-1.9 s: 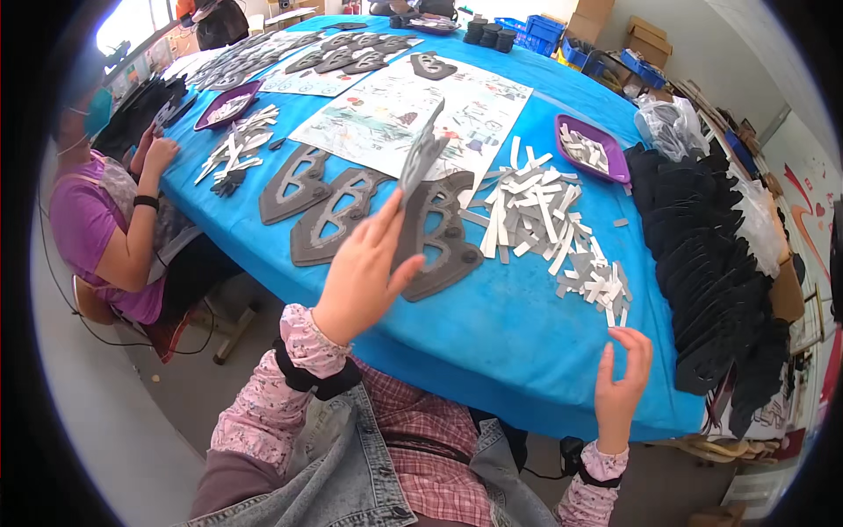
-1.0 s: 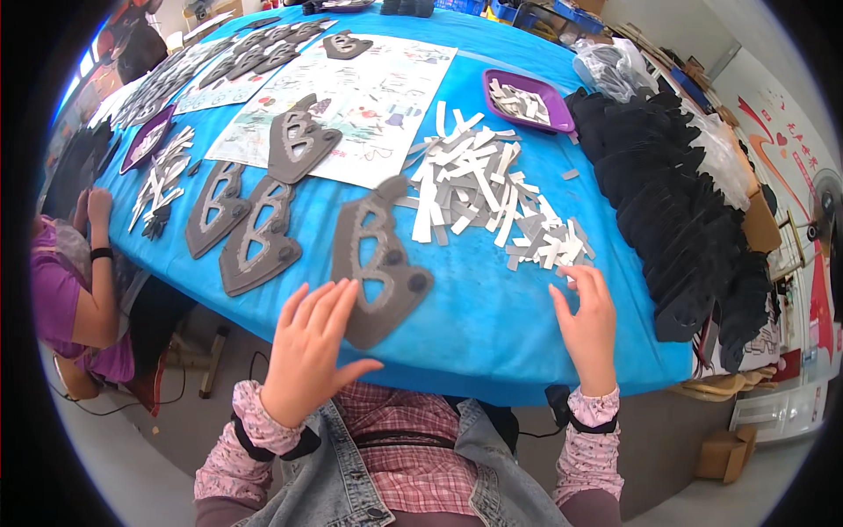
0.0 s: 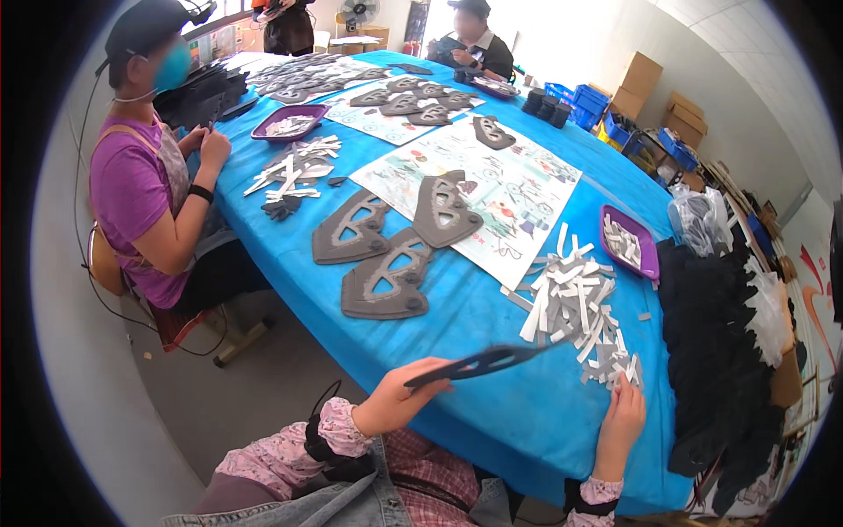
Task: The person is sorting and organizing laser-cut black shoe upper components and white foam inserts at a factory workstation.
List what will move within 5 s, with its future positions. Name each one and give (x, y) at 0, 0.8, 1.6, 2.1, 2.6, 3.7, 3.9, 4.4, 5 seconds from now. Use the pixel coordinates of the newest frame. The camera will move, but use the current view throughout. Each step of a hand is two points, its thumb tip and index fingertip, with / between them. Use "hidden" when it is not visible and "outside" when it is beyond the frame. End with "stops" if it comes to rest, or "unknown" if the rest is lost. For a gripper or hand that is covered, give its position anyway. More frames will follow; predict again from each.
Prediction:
black and gray shoe upper with cutouts: (481, 362) (470, 327) (466, 334) hidden hidden hidden hidden (453, 326) (480, 343)
left hand: (445, 386)/(460, 364) (445, 367)/(451, 340) (449, 379)/(455, 353) unknown
right hand: (616, 397)/(623, 376) (616, 255)/(602, 224) (624, 188)/(573, 175) (609, 170)/(565, 165) (617, 183)/(573, 179) (609, 188)/(566, 186) (590, 180)/(555, 182) (489, 178)/(480, 158) (618, 191)/(540, 180)

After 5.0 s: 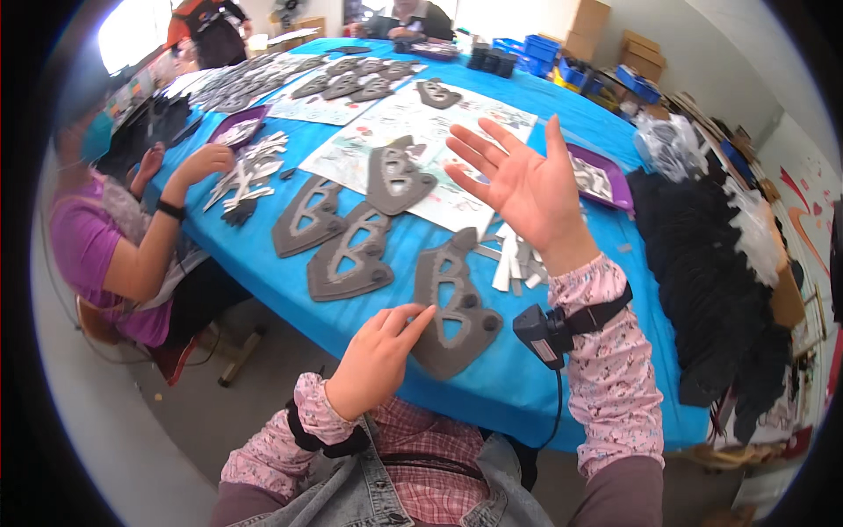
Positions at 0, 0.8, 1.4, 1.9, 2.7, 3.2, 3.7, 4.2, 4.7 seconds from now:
left hand: (395, 346)/(425, 302) (302, 88)/(317, 103) (312, 75)/(348, 86) (350, 128)/(394, 128) (273, 209)/(334, 205) (306, 264)/(327, 302) (324, 285)/(343, 319) (277, 237)/(328, 238) (268, 177)/(289, 165)
right hand: (561, 120)/(480, 126) (594, 269)/(540, 271) (600, 354)/(570, 344) (619, 301)/(622, 281) (679, 174)/(704, 148) (677, 146)/(705, 131) (457, 143)/(457, 117) (283, 114)/(272, 78) (424, 267)/(405, 265)

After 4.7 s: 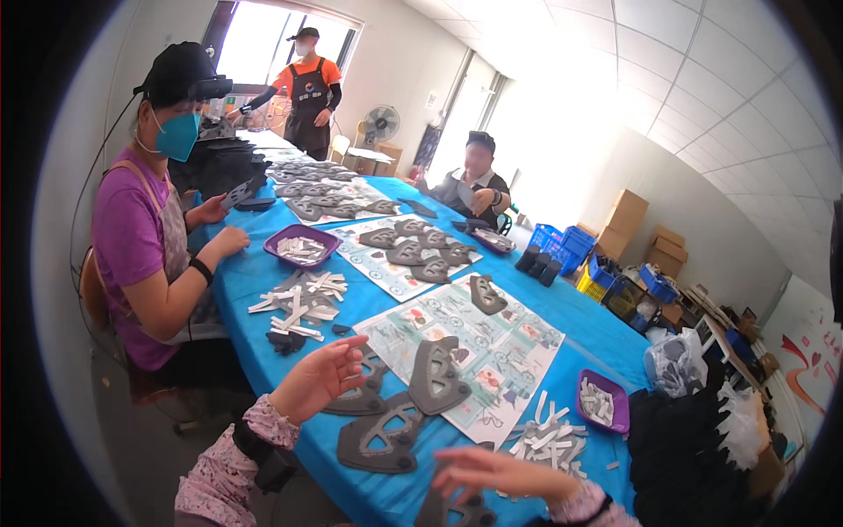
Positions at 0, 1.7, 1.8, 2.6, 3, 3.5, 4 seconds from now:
left hand: (341, 347)/(362, 343) (404, 353)/(425, 327) (402, 337)/(426, 318) (439, 327)/(440, 327) (415, 288)/(407, 287) (444, 311)/(412, 282) (403, 320)/(392, 291)
right hand: (456, 475)/(434, 463) outside outside outside stops

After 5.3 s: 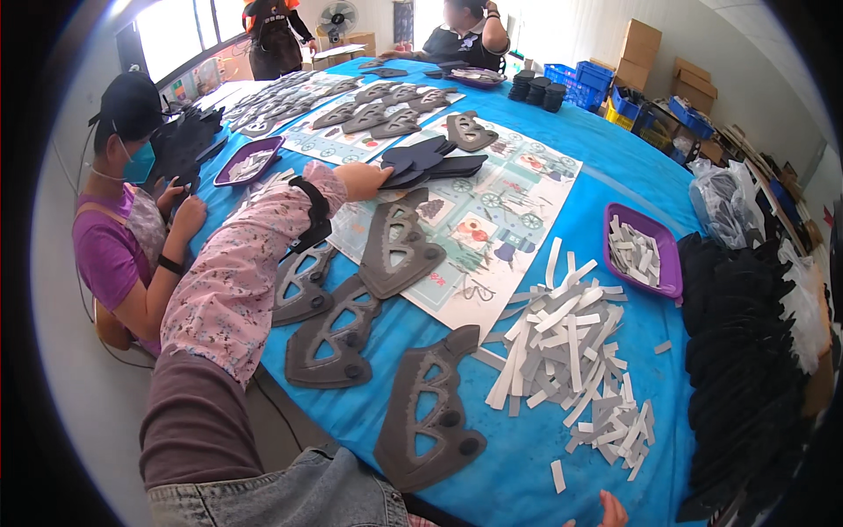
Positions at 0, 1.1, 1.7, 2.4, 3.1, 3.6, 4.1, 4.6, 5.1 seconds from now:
stack of oval foam inserts: (432, 162) (434, 163) (450, 156) (419, 92) (532, 504) (521, 517) (689, 483) (677, 479) (676, 468)
left hand: (371, 188)/(387, 169) (381, 114)/(398, 101) (422, 176)/(425, 143) (412, 130)/(409, 103) outside/(514, 486) outside/(524, 483) outside/(502, 498) (373, 444)/(386, 428) (391, 443)/(392, 410)
right hand: (567, 519)/(606, 497) (566, 517)/(604, 496) (563, 519)/(599, 498) (573, 513)/(609, 495) outside/(571, 481) outside/(543, 501) (683, 519)/(708, 491) (688, 500)/(697, 484) (663, 489)/(695, 472)

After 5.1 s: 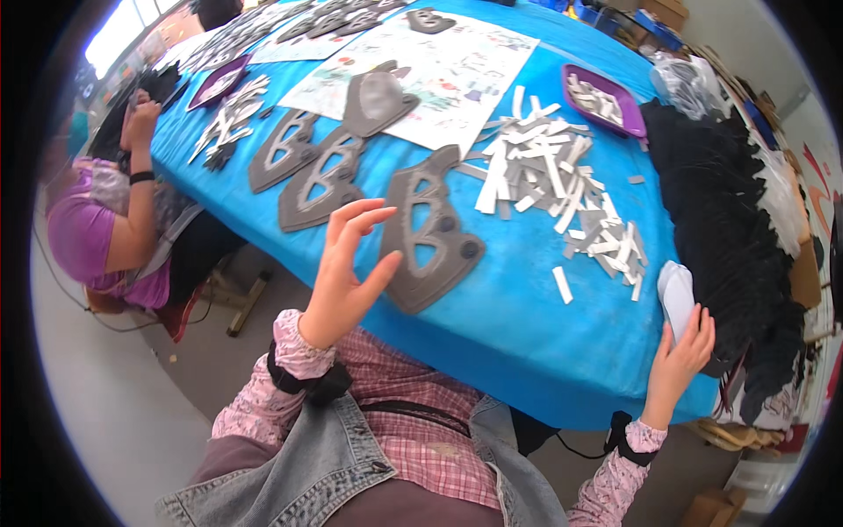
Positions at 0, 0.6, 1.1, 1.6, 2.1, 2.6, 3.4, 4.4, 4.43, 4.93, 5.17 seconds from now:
black and gray shoe upper with cutouts: (425, 231) (426, 221) (378, 183) (465, 182) (490, 211) (494, 211) (494, 204) (495, 215) (491, 212) (468, 179) (473, 181)
small gray and white strip: (562, 285) (562, 285) (569, 259) (534, 299) stops
left hand: (391, 259)/(389, 215) (404, 302)/(398, 231) (339, 238)/(357, 228) (381, 230)/(408, 224) (416, 234)/(442, 228) (422, 235)/(449, 230) (433, 234)/(458, 222) (420, 241)/(445, 234) (416, 240)/(441, 237) (389, 215)/(416, 205) (394, 216)/(421, 211)
right hand: (669, 325)/(697, 304) (575, 312)/(593, 287) (580, 288)/(581, 271) (547, 310)/(550, 295) (523, 411)/(525, 407) (590, 346)/(603, 329) (616, 43)/(622, 39) (533, 441)/(531, 431) (526, 456)/(525, 447) (474, 518)/(466, 513) outside

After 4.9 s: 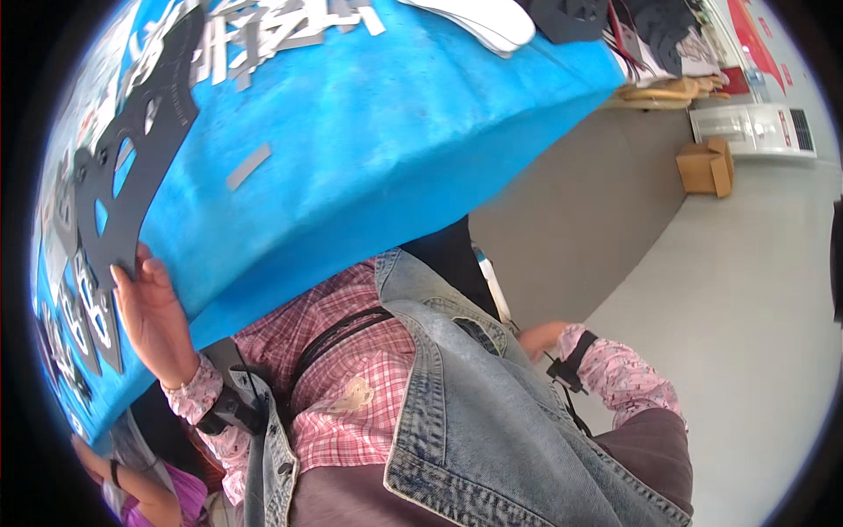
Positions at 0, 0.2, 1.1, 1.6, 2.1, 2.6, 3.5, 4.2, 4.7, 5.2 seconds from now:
black and gray shoe upper with cutouts: (132, 165) (135, 159) (170, 169) (164, 199) (144, 193) (166, 194) (209, 189) (213, 189) (187, 187) (127, 177)
left hand: (116, 283)/(118, 248) (116, 280)/(121, 248) (118, 275)/(126, 236) (132, 282)/(153, 248) (126, 262)/(156, 247) (149, 256)/(174, 241) (218, 245)/(212, 245) (217, 243)/(211, 243) (197, 243)/(190, 235) (131, 218)/(148, 218)
right hand: (499, 352)/(493, 348) (515, 400)/(508, 390) (562, 298)/(576, 293) (271, 133)/(273, 116) (298, 188)/(264, 159) (287, 172)/(279, 120) (302, 166)/(304, 149) (309, 171)/(314, 150) (299, 174)/(299, 134) (302, 158)/(300, 143)

